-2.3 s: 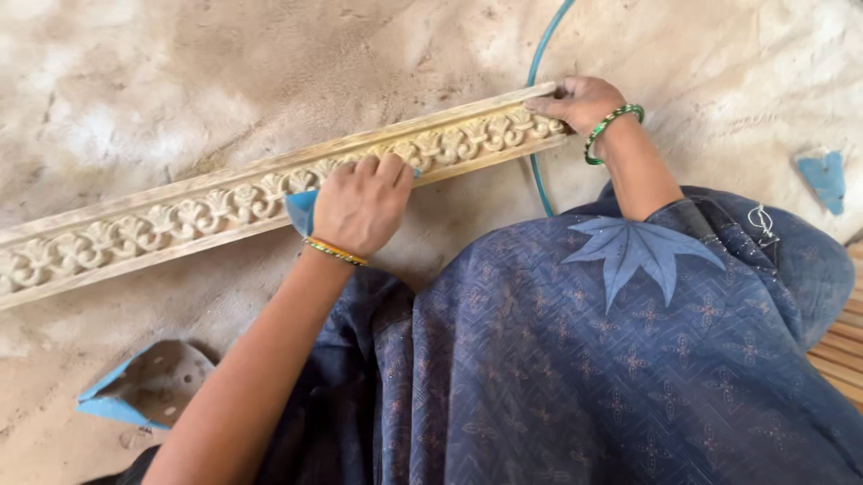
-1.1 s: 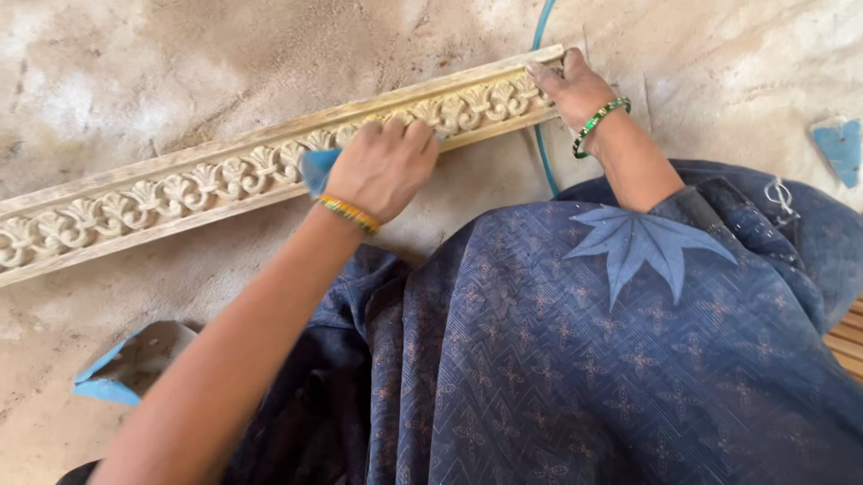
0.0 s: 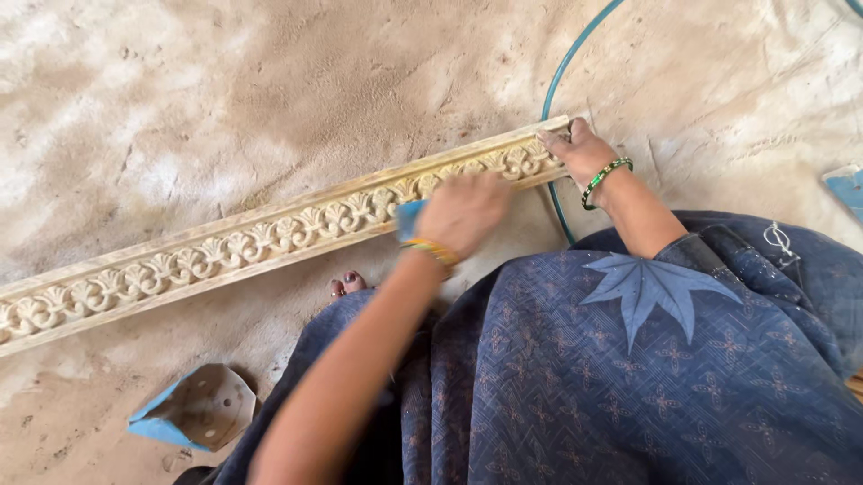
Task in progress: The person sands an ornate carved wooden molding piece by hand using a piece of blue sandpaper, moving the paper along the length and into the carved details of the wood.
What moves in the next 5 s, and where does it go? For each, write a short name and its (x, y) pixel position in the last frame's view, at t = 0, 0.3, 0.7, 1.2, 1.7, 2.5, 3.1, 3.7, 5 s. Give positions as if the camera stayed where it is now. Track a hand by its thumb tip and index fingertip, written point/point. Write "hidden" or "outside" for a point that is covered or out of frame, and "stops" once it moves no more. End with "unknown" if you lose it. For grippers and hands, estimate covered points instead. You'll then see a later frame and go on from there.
carved wooden molding: (290, 233) (288, 237) (303, 233) (288, 219) (302, 221) (287, 233) (290, 230) (269, 234) (274, 232)
folded blue sandpaper: (413, 218) (386, 228) (407, 221) (385, 217) (420, 206) (502, 153) (522, 156) (511, 155) (510, 180)
left hand: (487, 208)/(488, 196) (469, 210)/(470, 196) (488, 208)/(492, 194) (463, 211)/(466, 198) (495, 202)/(501, 186) (507, 162)/(489, 146) (503, 196)/(538, 141) (505, 187)/(505, 154) (499, 208)/(512, 168)
right hand: (540, 135)/(558, 133) (547, 135)/(567, 130) (548, 136)/(560, 133) (550, 129)/(565, 125) (544, 140)/(562, 140) (512, 137)/(510, 144) (549, 129)/(540, 135) (540, 145)/(531, 151) (540, 146)/(544, 148)

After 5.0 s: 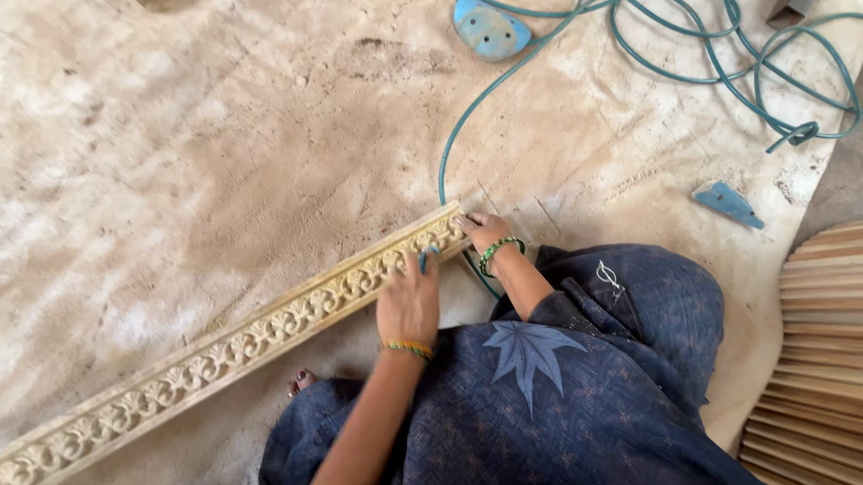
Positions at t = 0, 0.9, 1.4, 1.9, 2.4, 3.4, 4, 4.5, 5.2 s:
carved wooden molding: (236, 350) (250, 347) (245, 351) (234, 349) (247, 344) (240, 337) (249, 338) (251, 343) (246, 348)
folded blue sandpaper: (425, 259) (432, 245) (428, 248) (422, 236) (421, 234) (433, 228) (416, 249) (427, 237) (422, 239)
left hand: (421, 284)/(424, 248) (429, 261)/(430, 244) (429, 266)/(430, 245) (421, 254)/(419, 240) (429, 260)/(429, 238) (432, 256)/(435, 228) (429, 267)/(420, 244) (434, 256)/(428, 237) (426, 260)/(419, 244)
right hand: (457, 219)/(465, 219) (461, 225)/(461, 229) (455, 224)/(459, 225) (453, 222)/(453, 225) (455, 219)/(457, 223) (455, 221)/(451, 225) (457, 223)/(455, 226) (457, 224)/(453, 232) (453, 226)/(451, 233)

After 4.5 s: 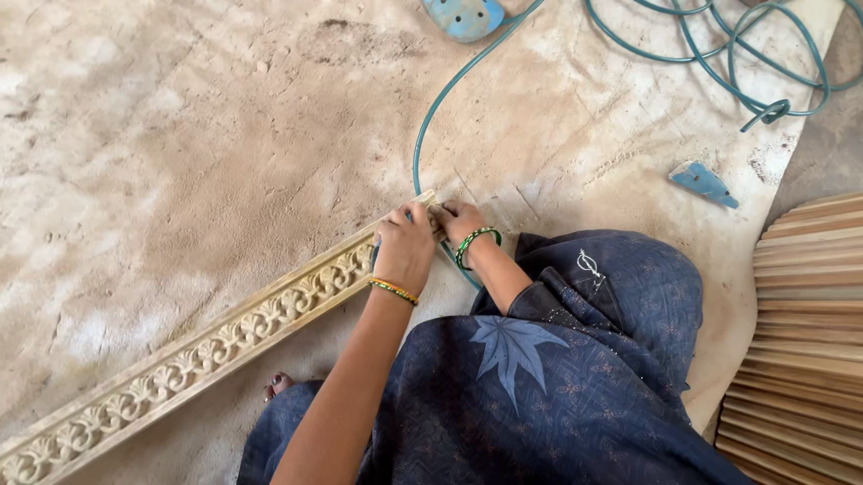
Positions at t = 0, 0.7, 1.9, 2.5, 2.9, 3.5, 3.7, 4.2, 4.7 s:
carved wooden molding: (222, 345) (218, 351) (220, 336) (216, 327) (228, 333) (220, 343) (218, 340) (213, 338) (222, 338)
folded blue sandpaper: (402, 222) (397, 225) (413, 223) (414, 196) (422, 209) stops
left hand: (410, 242)/(403, 222) (403, 247)/(394, 231) (413, 246)/(417, 220) (417, 220)/(415, 202) (421, 229)/(419, 216) (424, 231)/(424, 211) (425, 239)/(425, 215) (422, 233)/(420, 211) (419, 236)/(425, 208)

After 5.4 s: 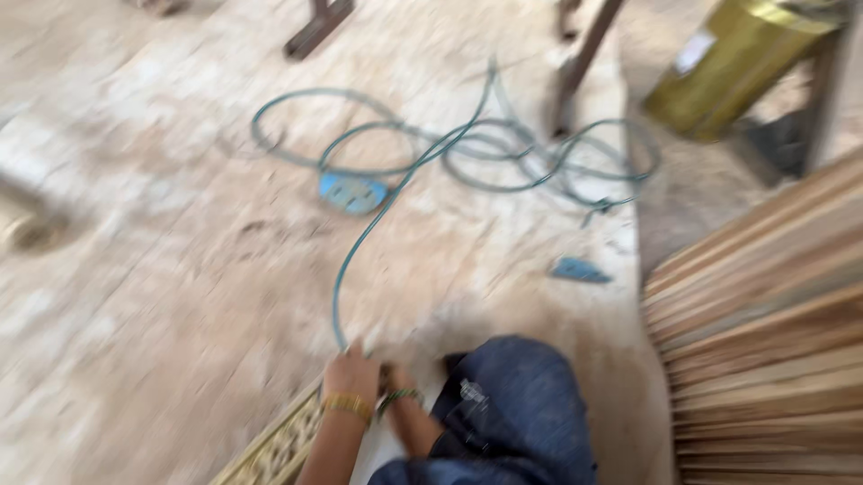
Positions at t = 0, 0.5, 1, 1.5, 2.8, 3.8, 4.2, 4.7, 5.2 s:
carved wooden molding: (280, 445) outside outside outside outside outside outside outside outside
folded blue sandpaper: (335, 368) (308, 372) (348, 366) (385, 360) (327, 417) outside (296, 468) outside (353, 384)
left hand: (372, 371)/(371, 367) (360, 376)/(362, 348) (374, 376)/(373, 371) (377, 381)/(384, 367) (382, 380)/(384, 369) outside/(265, 482) (359, 423)/(354, 376) outside/(215, 481) (379, 371)/(358, 349)
right hand: (385, 341)/(375, 344) (367, 399)/(363, 397) (343, 419)/(352, 407) (349, 419)/(356, 408) (361, 407)/(356, 399) (381, 352)/(380, 329) (416, 323)/(417, 326) (394, 323)/(412, 317) (406, 312)/(415, 311)

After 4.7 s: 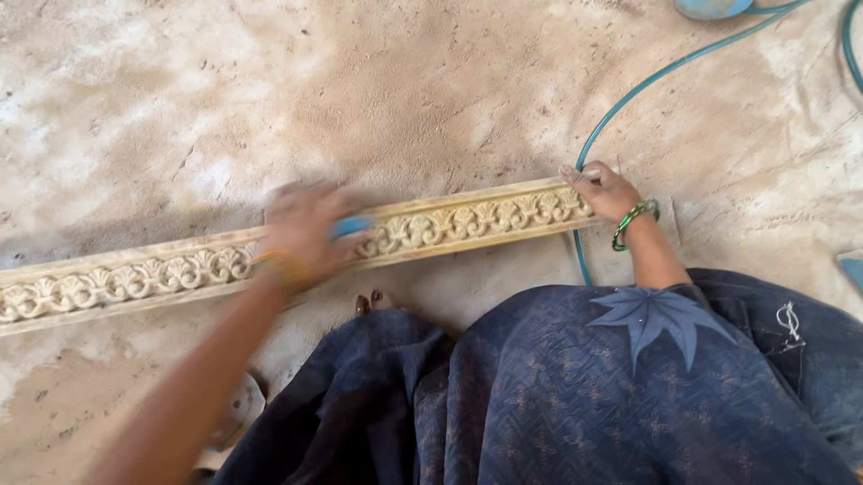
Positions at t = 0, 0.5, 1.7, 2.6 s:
carved wooden molding: (297, 252) (305, 270) (307, 251) (298, 251)
folded blue sandpaper: (345, 229) (520, 203) (367, 214) (274, 214)
left hand: (376, 233)/(359, 194) (560, 212)/(547, 175) (379, 227)/(375, 194) (307, 213)/(280, 205)
right hand: (572, 174)/(583, 180) (593, 172)/(590, 177) (609, 167)/(599, 180) (596, 162)/(589, 175)

